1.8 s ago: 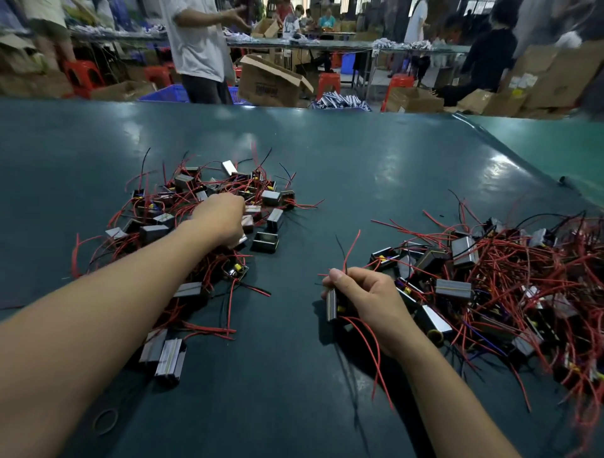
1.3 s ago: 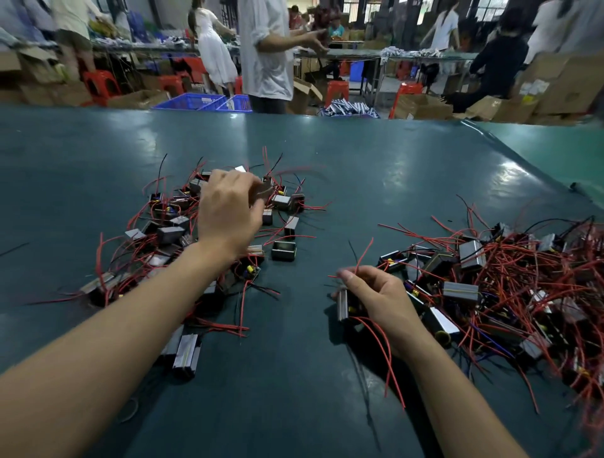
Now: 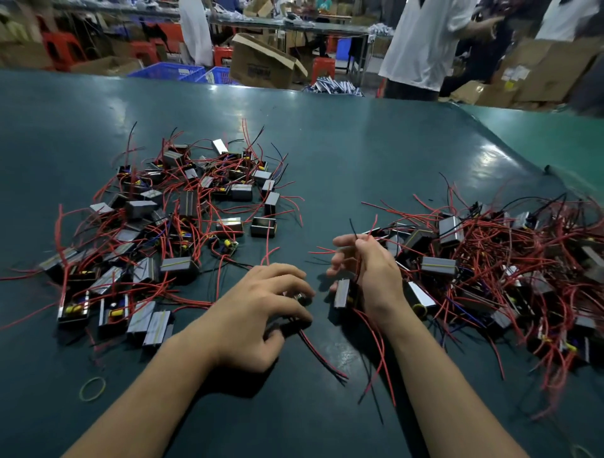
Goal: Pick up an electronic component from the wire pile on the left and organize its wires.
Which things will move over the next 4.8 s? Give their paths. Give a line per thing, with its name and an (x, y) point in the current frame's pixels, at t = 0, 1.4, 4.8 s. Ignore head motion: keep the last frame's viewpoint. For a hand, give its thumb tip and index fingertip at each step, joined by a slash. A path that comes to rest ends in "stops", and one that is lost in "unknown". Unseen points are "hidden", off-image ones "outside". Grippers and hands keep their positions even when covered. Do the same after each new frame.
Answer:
black and silver component with red wires: (345, 294) (312, 333) hidden
black and silver component with red and black wires: (294, 304) (294, 329) hidden
left hand: (277, 326)/(312, 324) (320, 274)/(316, 270) unknown
right hand: (355, 242)/(335, 243) (313, 257)/(314, 255) (136, 230)/(148, 212)

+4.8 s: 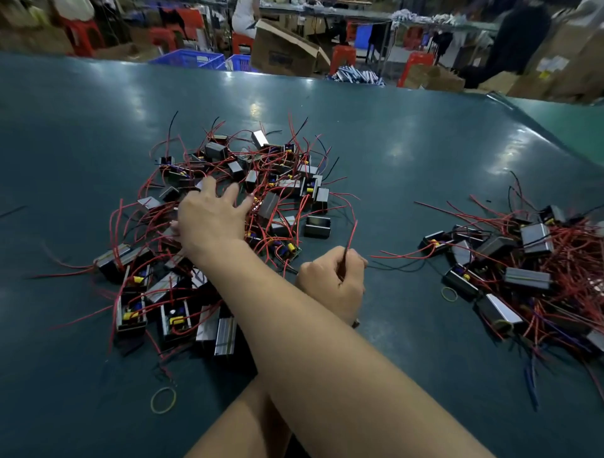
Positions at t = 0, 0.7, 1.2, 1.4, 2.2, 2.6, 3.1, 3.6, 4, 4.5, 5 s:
black and silver component with red and black wires: hidden (344, 316) (338, 307) (345, 315) (345, 319) (347, 319) (350, 330) (346, 318) (347, 322) (349, 324) (350, 330)
black and silver component with long red wires: hidden (268, 132) (361, 193) (368, 263) (399, 329) (403, 331) (399, 340) (375, 329) (377, 332) (377, 336) (379, 347)
right hand: (186, 225)/(198, 206) (276, 140)/(271, 122) (365, 179)/(369, 186) (377, 264)/(380, 262) (399, 258)/(395, 252) (421, 241)/(429, 241) (401, 246)/(412, 250) (420, 243)/(420, 252) (399, 253)/(403, 266) (402, 242)/(405, 265) (410, 246)/(395, 250)

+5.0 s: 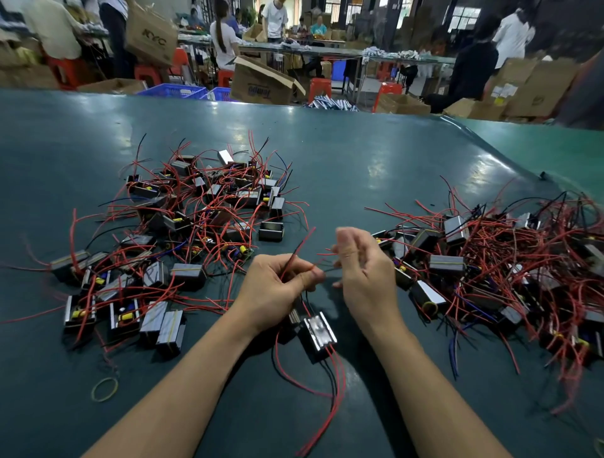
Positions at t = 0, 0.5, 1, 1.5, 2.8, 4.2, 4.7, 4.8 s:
black and silver component with red and black wires: (293, 318) (291, 321) (290, 318) (291, 320) (288, 313) (293, 311) (292, 307) (292, 306)
black and silver component with long red wires: (319, 332) (318, 345) (318, 346) (319, 345) (318, 348) (315, 330) (316, 323) (315, 322)
left hand: (323, 274)/(320, 279) (317, 260)/(313, 265) (308, 252)/(308, 264) (312, 259)/(306, 268) (298, 246)/(301, 245) (310, 255)/(312, 261) (309, 255)/(314, 252) (310, 253)/(311, 254)
right hand: (337, 235)/(329, 241) (325, 245)/(332, 255) (326, 245)/(329, 256) (323, 248)/(332, 257) (337, 240)/(334, 257) (324, 251)/(324, 258) (326, 249)/(323, 253) (323, 250)/(321, 253)

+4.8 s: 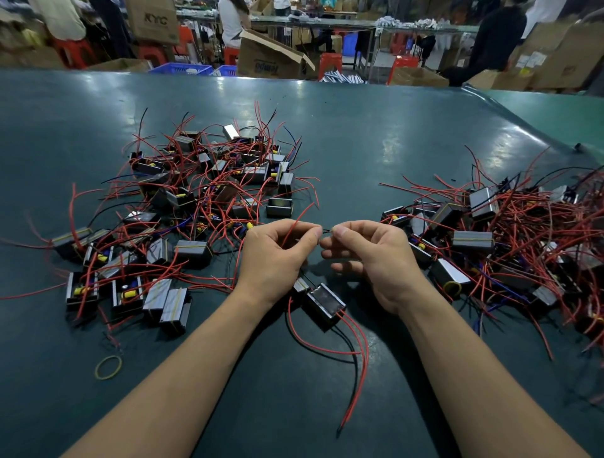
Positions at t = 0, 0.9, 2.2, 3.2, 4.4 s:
right hand: (334, 228)/(332, 231) (332, 226)/(331, 233) (336, 228)/(340, 249) (328, 229)/(327, 230) (324, 231)/(325, 232)

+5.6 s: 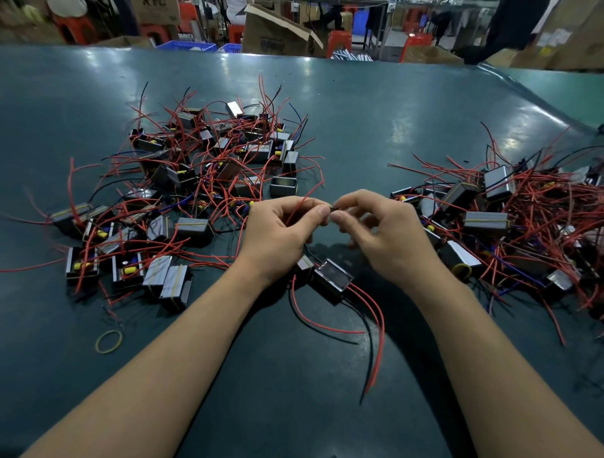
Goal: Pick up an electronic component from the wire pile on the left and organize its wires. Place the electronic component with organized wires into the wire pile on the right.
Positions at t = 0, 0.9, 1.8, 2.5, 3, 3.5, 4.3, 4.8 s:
black and silver component with long red wires: (332, 278) (342, 281) (344, 281) (337, 284) (336, 297) (353, 292) (362, 290) (374, 289)
left hand: (324, 208)/(328, 213) (297, 186)/(309, 200) (312, 199)/(320, 208) (316, 202)/(321, 203) (314, 199)/(319, 202) (305, 196)/(311, 200) (306, 196)/(311, 197) (301, 202)/(311, 196)
right hand: (330, 212)/(333, 213) (370, 215)/(371, 232) (384, 179)/(378, 219) (320, 255)/(327, 264) (305, 269)/(333, 280) (332, 259)/(328, 251) (341, 224)/(344, 226) (370, 213)/(378, 204)

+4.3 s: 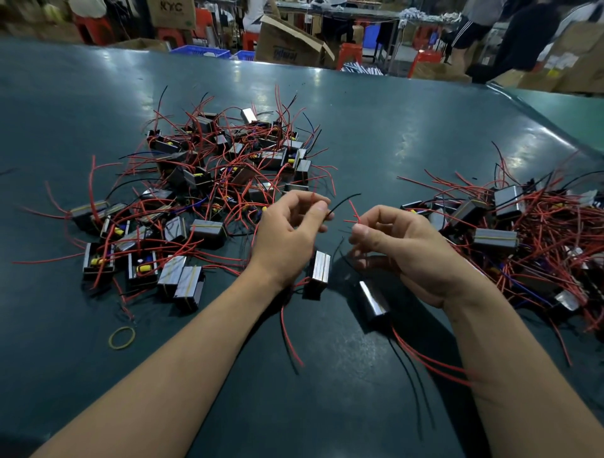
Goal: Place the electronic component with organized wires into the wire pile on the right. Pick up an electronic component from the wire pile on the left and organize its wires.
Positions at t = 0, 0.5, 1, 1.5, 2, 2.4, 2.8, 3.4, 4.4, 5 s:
black and silver component with red and black wires: (319, 270) (318, 273) (329, 288) (312, 291) (307, 289) (303, 288) (307, 289) (308, 287) stops
black and silver component with long red wires: (372, 299) (381, 298) (364, 295) (338, 285) (342, 281) (324, 269) (331, 268) stops
left hand: (320, 204)/(324, 205) (314, 209)/(324, 204) (343, 217)/(349, 211) (345, 220)/(352, 217) (350, 220)/(355, 218) (329, 213)/(339, 211) (340, 219)/(347, 214) (334, 214)/(344, 212) (339, 220)/(340, 225) (344, 228)/(347, 234)
right hand: (355, 233)/(356, 235) (381, 224)/(389, 215) (357, 212)/(367, 205) (358, 216)/(353, 225) (371, 208)/(368, 223) (416, 195)/(410, 207) (354, 214)/(356, 212) (352, 218)/(353, 220) (354, 217)/(358, 224) (357, 221)/(355, 229)

